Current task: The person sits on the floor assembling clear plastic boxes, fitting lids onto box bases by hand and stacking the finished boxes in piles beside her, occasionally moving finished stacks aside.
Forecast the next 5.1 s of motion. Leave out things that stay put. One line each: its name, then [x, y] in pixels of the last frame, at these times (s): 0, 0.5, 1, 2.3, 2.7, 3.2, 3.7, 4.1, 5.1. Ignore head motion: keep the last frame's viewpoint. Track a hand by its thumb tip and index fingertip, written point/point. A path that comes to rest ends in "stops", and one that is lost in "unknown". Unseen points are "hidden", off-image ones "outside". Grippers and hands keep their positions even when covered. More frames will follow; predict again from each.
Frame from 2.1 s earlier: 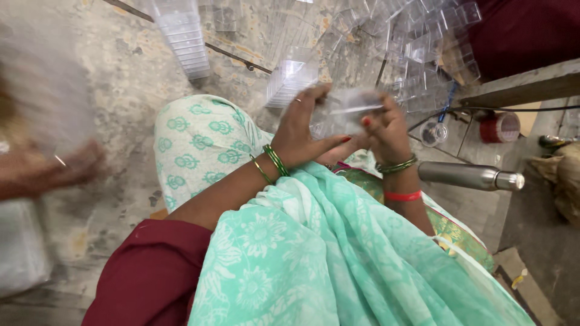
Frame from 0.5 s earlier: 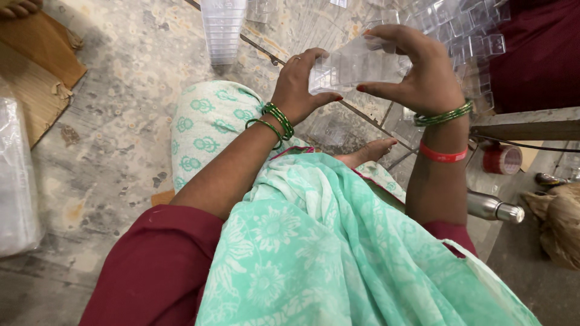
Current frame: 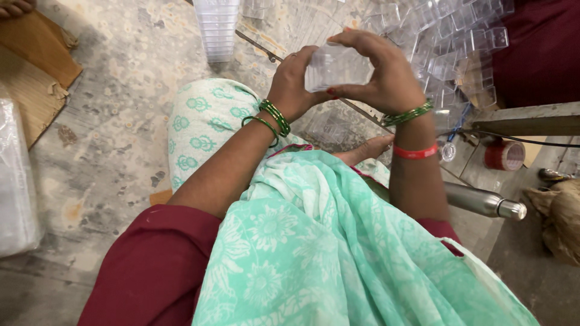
tall stack of clear plastic boxes: [217, 27] [217, 27] [217, 27] [188, 21] [187, 24] [172, 28] [157, 22] stops
stack of nested clear plastic boxes: [333, 71] [327, 70] [324, 63] [216, 11] stops
left hand: [335, 96]/[318, 49] [339, 106]/[311, 29] [325, 105]/[277, 19] [208, 61]/[175, 21] [208, 62]/[173, 18] [203, 68]/[167, 25] [264, 94]/[206, 35] [344, 105]/[337, 81] [353, 93]/[344, 71]
right hand: [329, 93]/[334, 40] [312, 112]/[313, 85] [287, 97]/[289, 75] [308, 101]/[312, 64] [314, 105]/[319, 71] [320, 108]/[326, 75] [389, 72]/[411, 54] [423, 24]/outside [423, 62]/[407, 58]

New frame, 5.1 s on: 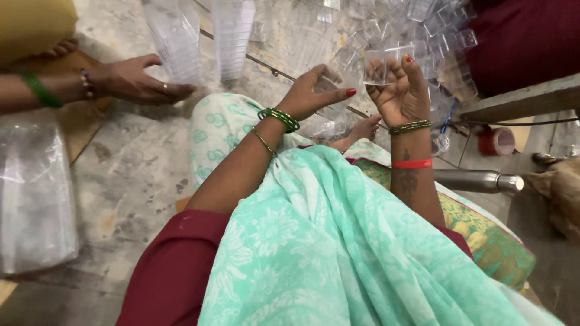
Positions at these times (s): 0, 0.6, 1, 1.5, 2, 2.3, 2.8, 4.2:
clear plastic box: [388, 66] [362, 62] [364, 47] [355, 59] [328, 76] [319, 82] hidden hidden
row of nested clear plastic boxes: [328, 95] [315, 92] [312, 72] [296, 79] [312, 80] [313, 86] [296, 87] [301, 98]
left hand: [349, 97]/[338, 80] [322, 67]/[333, 68] [296, 45]/[322, 57] [288, 51]/[313, 64] [328, 101]/[314, 61] [328, 107]/[316, 66] [310, 85]/[291, 57] [317, 96]/[299, 70]
right hand: [407, 63]/[393, 62] [371, 59]/[363, 49] [393, 47]/[360, 46] [367, 74]/[363, 48] [334, 100]/[340, 59] [331, 103]/[330, 65] [324, 69]/[339, 43] [323, 63]/[303, 56]

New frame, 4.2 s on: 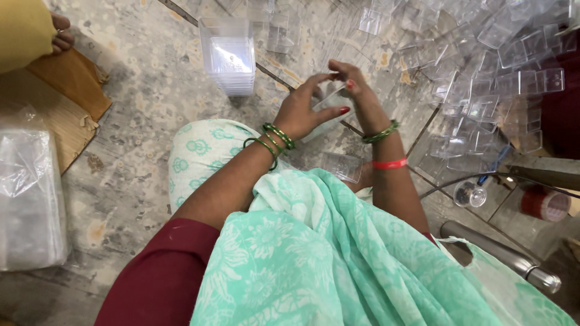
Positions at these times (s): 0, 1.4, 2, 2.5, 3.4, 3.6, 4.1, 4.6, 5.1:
row of nested clear plastic boxes: [323, 113] [331, 109] [332, 94] [336, 107] [338, 108] [338, 107] [332, 104] [331, 99] [350, 102]
small clear plastic box: hidden hidden [406, 63] [395, 71] [381, 81] [362, 88] hidden hidden hidden
small clear plastic box: hidden hidden hidden hidden hidden hidden hidden [389, 100] [400, 72]
left hand: [341, 114]/[328, 77] [342, 118]/[340, 77] [337, 97]/[332, 58] [342, 111]/[345, 72] [342, 119]/[344, 78] [340, 120]/[342, 79] [336, 111]/[335, 72] [338, 108]/[334, 68] [342, 119]/[346, 77]
right hand: [353, 82]/[335, 63] [355, 96]/[351, 80] [391, 62]/[403, 35] [387, 65]/[384, 58] [372, 73]/[365, 67] [360, 85]/[349, 69] [425, 32]/[472, 8] [376, 103]/[398, 80] [395, 82]/[403, 90]

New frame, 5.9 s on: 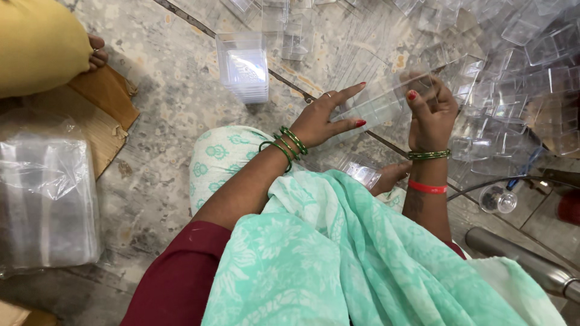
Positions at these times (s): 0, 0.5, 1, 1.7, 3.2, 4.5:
row of nested clear plastic boxes: [370, 107] [369, 104] [375, 101] [375, 103] [367, 110] [343, 73]
small clear plastic box: [417, 89] [418, 83] [424, 82] [427, 98] [405, 85] hidden
left hand: [360, 127]/[363, 84] [359, 126]/[359, 80] [359, 130]/[360, 82] [360, 132]/[362, 85] [356, 129]/[354, 93] [321, 66]/[355, 71]
right hand: [412, 94]/[420, 86] [419, 89]/[438, 54] [418, 102]/[442, 60] [427, 118]/[446, 75] [408, 94]/[411, 62] [384, 78]/[415, 70]

